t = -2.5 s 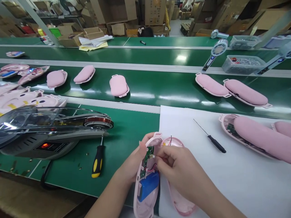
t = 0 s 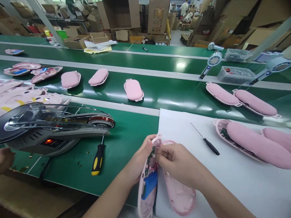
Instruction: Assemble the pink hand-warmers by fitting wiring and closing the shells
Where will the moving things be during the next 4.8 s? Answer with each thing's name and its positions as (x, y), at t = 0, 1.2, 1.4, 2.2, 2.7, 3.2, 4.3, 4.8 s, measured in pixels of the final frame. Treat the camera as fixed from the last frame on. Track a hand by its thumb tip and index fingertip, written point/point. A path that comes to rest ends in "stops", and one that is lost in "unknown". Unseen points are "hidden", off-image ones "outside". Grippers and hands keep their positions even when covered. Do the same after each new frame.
pink hand-warmer shell with battery and wiring: (160, 177) (156, 172) (155, 170) (154, 169) (154, 170) (155, 168) (159, 168) (159, 165)
small black screwdriver: (208, 144) (186, 164) (179, 171) (172, 172) (166, 180) (163, 177) (191, 153) (191, 153)
left hand: (149, 137)/(161, 137) (140, 132)/(159, 138) (141, 131)/(161, 140) (141, 131)/(161, 141) (142, 132)/(163, 145) (142, 132)/(162, 142) (141, 131)/(160, 137) (148, 139)/(158, 134)

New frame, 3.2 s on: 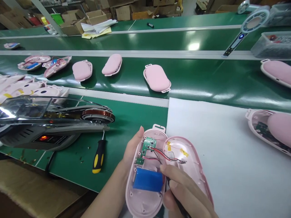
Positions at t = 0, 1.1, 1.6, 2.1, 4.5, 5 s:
pink hand-warmer shell with battery and wiring: (163, 174) (167, 173) (169, 179) (160, 192) hidden hidden
small black screwdriver: (174, 193) (212, 157) stops
left hand: (146, 128)/(172, 140) (144, 127)/(169, 133) (151, 142)/(166, 132) (149, 169)/(155, 138) unknown
right hand: (165, 197)/(168, 184) (209, 164)/(204, 152) unknown

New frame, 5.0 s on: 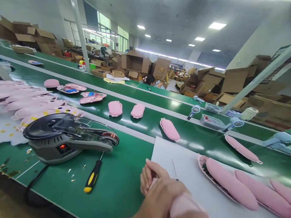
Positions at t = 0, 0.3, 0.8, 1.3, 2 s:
pink hand-warmer shell with battery and wiring: (177, 203) (175, 199) (138, 169) (138, 172) (140, 175)
right hand: (151, 157)/(150, 182) (151, 148)/(149, 173) (141, 180)/(139, 156) unknown

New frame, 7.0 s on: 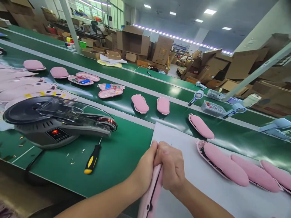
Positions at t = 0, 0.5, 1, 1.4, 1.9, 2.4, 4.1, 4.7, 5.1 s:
pink hand-warmer shell with battery and wiring: (152, 188) (150, 162) (148, 159) (148, 159) (149, 163) (154, 145) (178, 111) stops
pink hand-warmer shell with battery and wiring: (140, 104) (140, 104) (140, 104) (140, 104) (140, 104) (140, 104) (143, 162) (143, 166) (146, 169)
left hand: (163, 138)/(168, 154) (140, 165)/(147, 157) (135, 159)/(145, 156) (140, 161)/(146, 156) (140, 162)/(145, 154) (139, 147)/(140, 140) (141, 159)/(140, 137) (136, 142)/(149, 148) (137, 141)/(151, 149)
right hand: (166, 148)/(159, 173) (163, 155)/(160, 154) (159, 162)/(153, 156) (156, 162)/(152, 155) (155, 166)/(152, 155) (168, 148)/(162, 142) unknown

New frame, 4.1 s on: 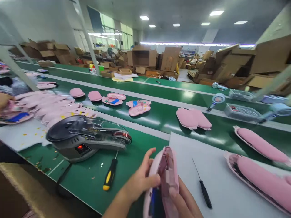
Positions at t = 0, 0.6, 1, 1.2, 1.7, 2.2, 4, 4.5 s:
pink hand-warmer shell with battery and wiring: (161, 183) (158, 189) (163, 194) (165, 195) (171, 191) (168, 191) (173, 196) (174, 195)
left hand: (159, 179)/(155, 151) (152, 157)/(166, 164) (152, 157)/(168, 166) (154, 158)/(171, 168) (163, 164)/(173, 167) (159, 161)/(170, 167) unknown

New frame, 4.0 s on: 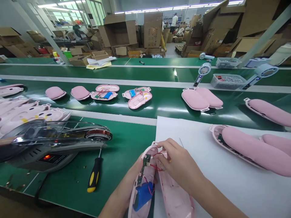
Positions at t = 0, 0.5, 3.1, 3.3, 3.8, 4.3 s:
pink hand-warmer shell with battery and wiring: (157, 185) (154, 187) (155, 168) (151, 171) (150, 177) (150, 179)
right hand: (162, 153)/(155, 152) (156, 162)/(158, 176) (170, 171)/(177, 183) (166, 168)/(171, 177) (161, 175)/(164, 174) (164, 179)/(168, 175)

